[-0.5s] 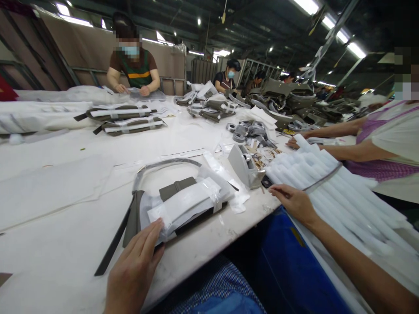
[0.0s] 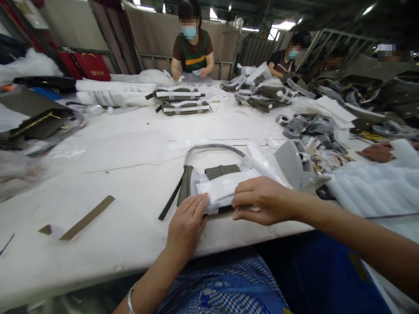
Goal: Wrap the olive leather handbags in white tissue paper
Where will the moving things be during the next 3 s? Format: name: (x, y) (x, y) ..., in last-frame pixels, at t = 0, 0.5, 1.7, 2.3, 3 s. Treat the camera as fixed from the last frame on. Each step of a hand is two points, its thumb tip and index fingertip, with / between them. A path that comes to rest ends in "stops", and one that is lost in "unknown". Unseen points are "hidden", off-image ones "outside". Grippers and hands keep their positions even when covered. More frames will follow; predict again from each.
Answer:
left hand: (203, 212)/(210, 197) (203, 213)/(208, 199) (213, 208)/(208, 199) stops
right hand: (237, 217)/(241, 212) (213, 207)/(211, 202) (206, 193)/(206, 185) (198, 175)/(202, 170) (197, 172)/(203, 176)

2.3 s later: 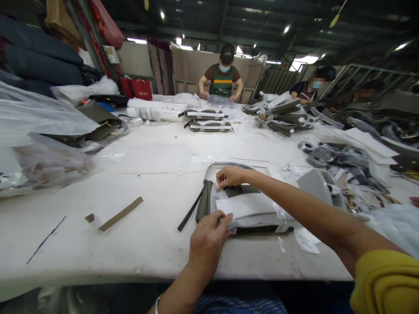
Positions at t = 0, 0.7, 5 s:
olive leather handbag with white tissue wrapping: (241, 208) (241, 210) (252, 191)
left hand: (227, 230)/(232, 215) (231, 229)/(237, 218) (255, 164)/(256, 167)
right hand: (219, 192)/(222, 187) (217, 189)/(222, 193) (359, 153)/(350, 159)

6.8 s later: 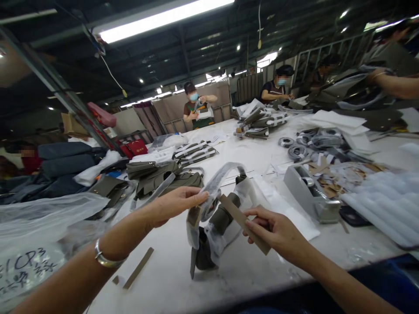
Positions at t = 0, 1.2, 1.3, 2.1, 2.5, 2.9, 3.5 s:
olive leather handbag with white tissue wrapping: (219, 223) (217, 232) (214, 236) (207, 244) (204, 247) (204, 243) (208, 245)
coiled strap in clear wrap: (208, 206) (203, 210) (201, 211) (198, 218) (196, 219) (198, 214) (209, 219)
brown and white paper strip: (244, 223) (224, 221) (222, 221) (213, 213) (203, 201) (209, 204) (211, 201)
left hand: (207, 192)/(209, 205) (201, 190)/(209, 204) (203, 195)/(208, 206) (206, 199)/(201, 188) (204, 198)/(205, 195) (206, 198)/(205, 196) (205, 203)/(210, 199)
right hand: (247, 223)/(241, 219) (219, 212)/(215, 209) (216, 211)/(210, 208) (210, 197)/(206, 201) (208, 197)/(206, 204) (216, 211)/(210, 197) (214, 202)/(209, 197)

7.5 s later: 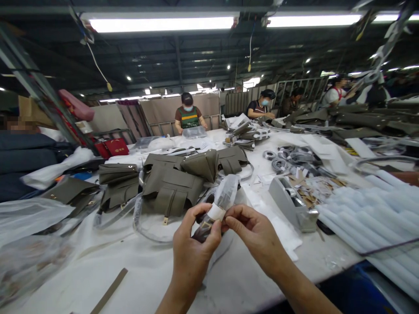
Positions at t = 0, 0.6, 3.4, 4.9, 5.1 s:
olive leather handbag with white tissue wrapping: (217, 244) (221, 241) (211, 236) stops
coiled strap in clear wrap: (205, 227) (214, 224) hidden hidden hidden
brown and white paper strip: (216, 213) (224, 221) hidden hidden hidden
brown hang tag with string: hidden hidden (317, 163) (285, 225) (289, 235)
left hand: (215, 221)/(208, 209) (221, 231)/(216, 217) (272, 185)/(274, 168) (293, 188)/(281, 193) (291, 185)/(280, 193)
right hand: (225, 217)/(227, 220) (236, 219)/(232, 210) (312, 149)/(309, 153) (283, 209)/(270, 207) (282, 211)/(270, 205)

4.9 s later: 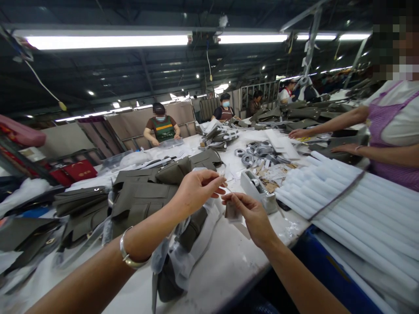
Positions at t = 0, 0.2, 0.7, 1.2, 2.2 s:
brown hang tag with string: (232, 210) (236, 218) (242, 234) (201, 263) (182, 256)
left hand: (230, 179)/(227, 184) (228, 176)/(226, 185) (190, 185)/(190, 174) (174, 245)/(176, 242) (127, 239)/(137, 241)
right hand: (231, 198)/(225, 198) (232, 199)/(226, 197) (226, 213)/(225, 216) (183, 240)/(183, 244) (187, 258)/(185, 256)

